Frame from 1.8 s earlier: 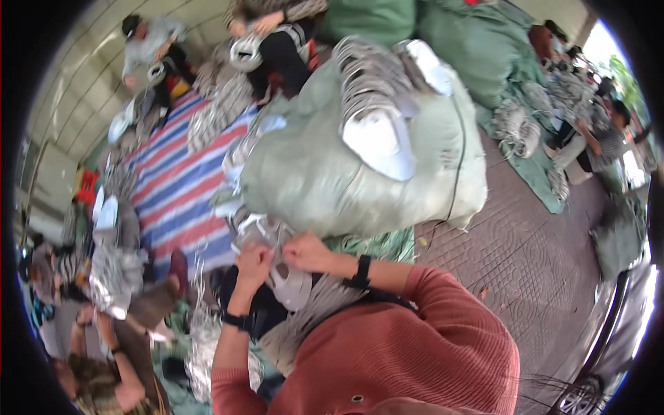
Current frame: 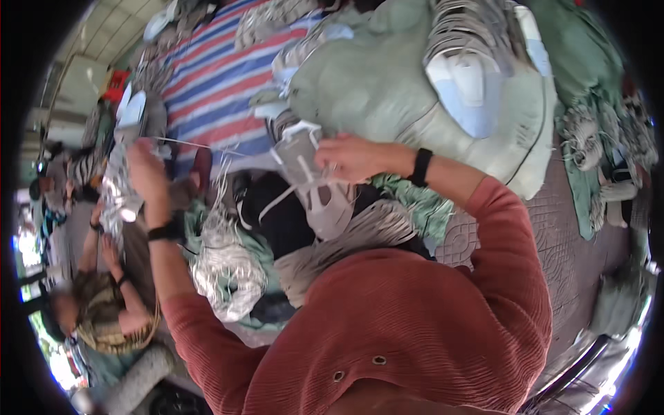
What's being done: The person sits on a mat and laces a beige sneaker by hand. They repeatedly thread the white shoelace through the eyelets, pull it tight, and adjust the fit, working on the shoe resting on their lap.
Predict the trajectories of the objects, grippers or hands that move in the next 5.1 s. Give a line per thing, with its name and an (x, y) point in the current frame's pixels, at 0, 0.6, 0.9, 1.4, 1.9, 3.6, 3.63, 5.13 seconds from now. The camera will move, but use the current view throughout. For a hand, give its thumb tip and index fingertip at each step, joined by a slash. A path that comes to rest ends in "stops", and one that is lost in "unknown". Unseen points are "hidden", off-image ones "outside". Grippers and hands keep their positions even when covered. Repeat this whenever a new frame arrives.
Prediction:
flat off-white shoelace: (303, 174) (304, 181) (318, 177) (297, 178) (272, 182) (331, 171) (330, 172) (310, 179)
left hand: (159, 154)/(156, 148) (272, 181)/(270, 166) (298, 175)/(304, 164) (210, 164)/(214, 172) (143, 219)/(149, 222) (290, 192)/(288, 191) stops
right hand: (335, 174)/(329, 164) (343, 161)/(321, 160) (341, 163)/(322, 162) (333, 160)/(317, 161) (286, 187)/(286, 175) (580, 142)/(575, 140) (579, 137)/(574, 135) (402, 13)/(382, 9)

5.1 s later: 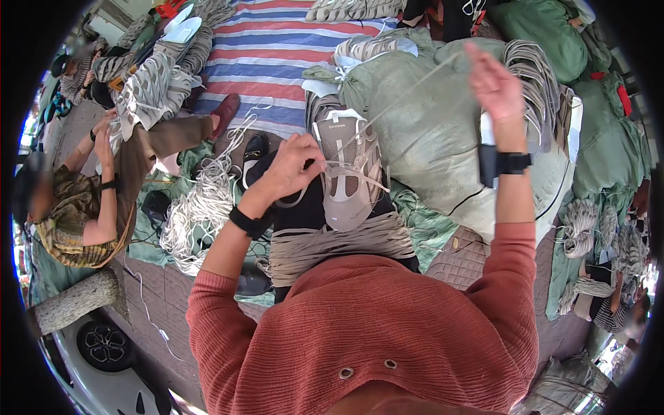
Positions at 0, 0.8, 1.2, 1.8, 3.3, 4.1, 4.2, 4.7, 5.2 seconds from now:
flat off-white shoelace: (349, 164) (356, 160) (359, 164) (344, 167) (337, 167) (329, 161) (327, 162) (346, 162) (338, 159)
left hand: (318, 166)/(319, 162) (341, 156)/(341, 151) (339, 105)/(341, 115) (308, 161)/(305, 158) (173, 87)/(168, 87) (152, 129)/(155, 120) (199, 129)/(197, 117) (331, 160)/(333, 151) (310, 142)/(298, 148)
right hand: (492, 63)/(477, 50) (392, 127)/(386, 130) (391, 149)/(385, 158) (370, 163)/(367, 166) (365, 157)/(364, 150) (364, 165)/(361, 160) (362, 166)/(359, 162) (362, 152)/(366, 157) (367, 151)/(364, 154)

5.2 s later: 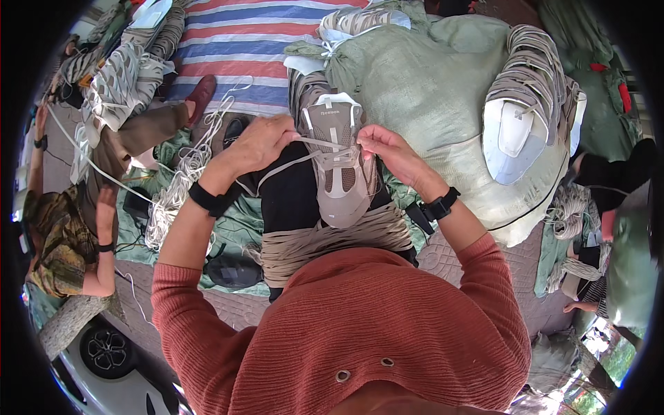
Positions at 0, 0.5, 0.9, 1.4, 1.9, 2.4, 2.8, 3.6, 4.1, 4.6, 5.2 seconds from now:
flat off-white shoelace: (330, 150) (296, 145) (329, 148) (330, 165) (329, 151) (329, 152) (341, 153) (347, 146) (339, 150) (340, 150) (347, 147)
left hand: (298, 134)/(285, 140) (156, 121)/(169, 122) (82, 259)/(80, 245) (127, 246)/(119, 236) (304, 149)/(305, 145) (307, 150)/(303, 131) (307, 156)/(305, 151) (317, 147)/(319, 142) (315, 153)/(317, 143) (314, 150)/(315, 139) (332, 139)/(329, 133)
right hand: (362, 141)/(359, 143) (318, 169)/(311, 157) (537, 86)/(531, 79) (532, 109)/(527, 105) (330, 147)/(325, 142) (323, 148)/(318, 142) (402, 85)/(387, 85) (455, 75)/(448, 67) (348, 141)/(351, 134) (336, 135)/(349, 132) (383, 136)/(390, 159)

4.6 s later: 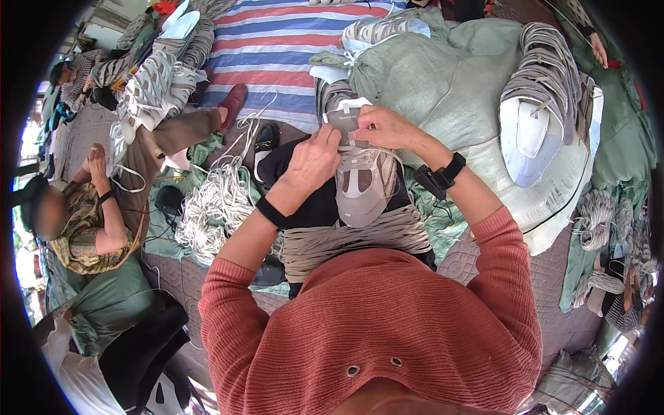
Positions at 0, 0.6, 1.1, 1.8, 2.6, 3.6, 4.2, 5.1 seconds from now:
flat off-white shoelace: (359, 153) (367, 151) (360, 149) (360, 156) (362, 155) (365, 157) (373, 158) (329, 146)
left hand: (334, 152)/(334, 142) (351, 142)/(347, 137) (291, 128)/(291, 120) (227, 181)/(227, 175) (356, 149)/(357, 143) (367, 150)/(370, 144) (372, 142)/(374, 135) (100, 141)/(104, 132)
right hand: (354, 138)/(368, 136) (403, 141)/(410, 163) (451, 141)/(447, 141) (566, 234)/(564, 226) (379, 152)/(376, 156) (383, 148)/(388, 159) (388, 146)/(377, 123) (370, 151)/(362, 142)

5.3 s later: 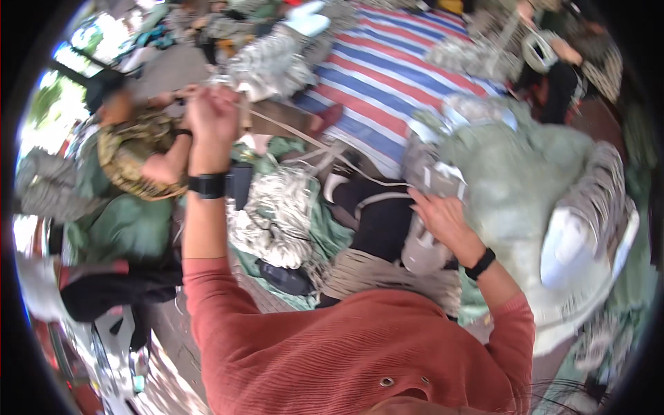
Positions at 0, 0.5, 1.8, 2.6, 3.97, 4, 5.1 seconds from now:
flat off-white shoelace: (399, 187) (427, 199) (431, 209) (430, 206) (435, 200) (435, 201) (434, 210)
left hand: (200, 92)/(202, 97) (220, 180)/(217, 180) (398, 188)/(399, 185) (410, 199)/(409, 198) (414, 197)/(408, 193) (414, 194)/(409, 190) (421, 195)/(425, 191)
right hand: (415, 209)/(414, 200) (551, 195)/(545, 188) (502, 190)/(496, 186) (426, 197)/(425, 190) (523, 166)/(511, 153) (536, 160)/(527, 146) (440, 191)/(443, 193)

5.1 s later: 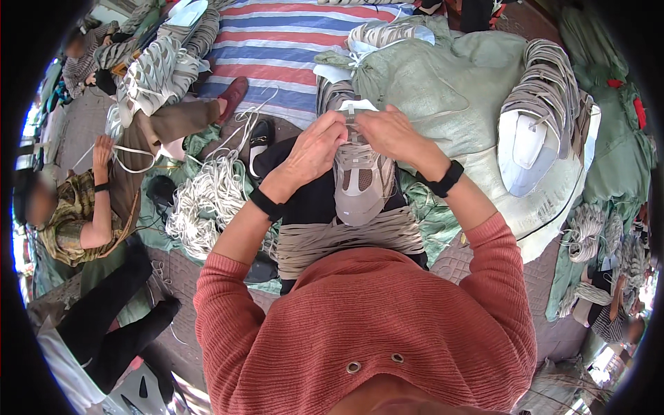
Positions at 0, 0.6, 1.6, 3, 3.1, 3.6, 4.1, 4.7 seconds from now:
flat off-white shoelace: (360, 151) (358, 151) (366, 151) (367, 155) (367, 155) (355, 145) (335, 143) (337, 138)
left hand: (339, 140)/(342, 135) (334, 144)/(336, 137) (354, 130)/(355, 124) (361, 144)/(367, 135) (360, 144)/(366, 136) (314, 98)/(315, 96) (80, 107)/(78, 111) (166, 88)/(175, 90)
right hand: (360, 129)/(366, 130) (362, 142)/(372, 132) (388, 129)/(386, 136) (377, 144)/(377, 151) (378, 143)/(380, 139) (378, 139)/(375, 119) (375, 134)/(372, 120) (369, 161)/(370, 158)

